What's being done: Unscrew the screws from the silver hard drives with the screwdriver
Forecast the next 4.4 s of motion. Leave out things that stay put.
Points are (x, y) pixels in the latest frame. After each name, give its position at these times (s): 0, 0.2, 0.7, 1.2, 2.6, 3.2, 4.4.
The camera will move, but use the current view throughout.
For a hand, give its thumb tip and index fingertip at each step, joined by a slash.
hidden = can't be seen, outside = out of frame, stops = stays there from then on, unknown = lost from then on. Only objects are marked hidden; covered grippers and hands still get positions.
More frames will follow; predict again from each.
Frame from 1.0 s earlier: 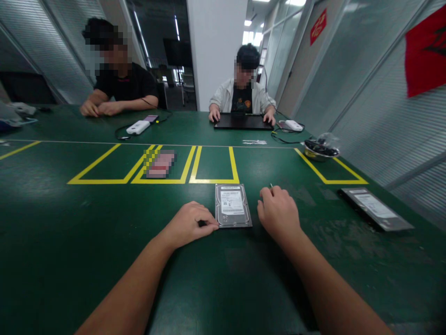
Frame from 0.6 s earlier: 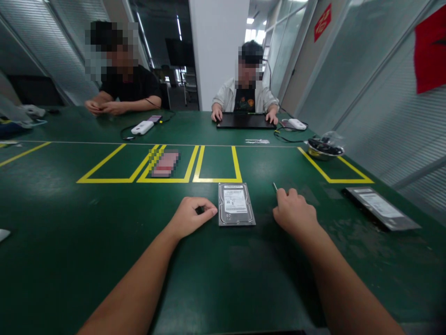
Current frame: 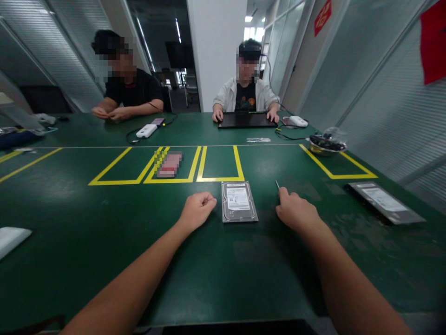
black and yellow screwdriver: (279, 188) (279, 190) (287, 179) (258, 192) (229, 196) (220, 193) (223, 196)
left hand: (214, 200)/(209, 209) (213, 198)/(211, 206) (218, 204)/(217, 209) (222, 226)/(223, 214) (224, 224)/(222, 221) (225, 224)/(221, 221) (225, 225)/(218, 221)
right hand: (280, 204)/(281, 197) (283, 197)/(283, 192) (283, 180)/(289, 172) (258, 194)/(267, 174) (227, 201)/(229, 183) (217, 196)/(218, 186) (220, 193)/(220, 188)

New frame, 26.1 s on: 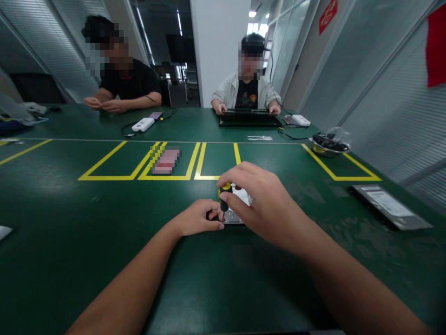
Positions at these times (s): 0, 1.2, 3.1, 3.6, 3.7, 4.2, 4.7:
right hand: (230, 193)/(220, 190) (229, 193)/(219, 189) (230, 192)/(212, 190) (224, 198)/(212, 191) (219, 199)/(216, 193) (230, 190)/(208, 187) (212, 200)/(225, 191)

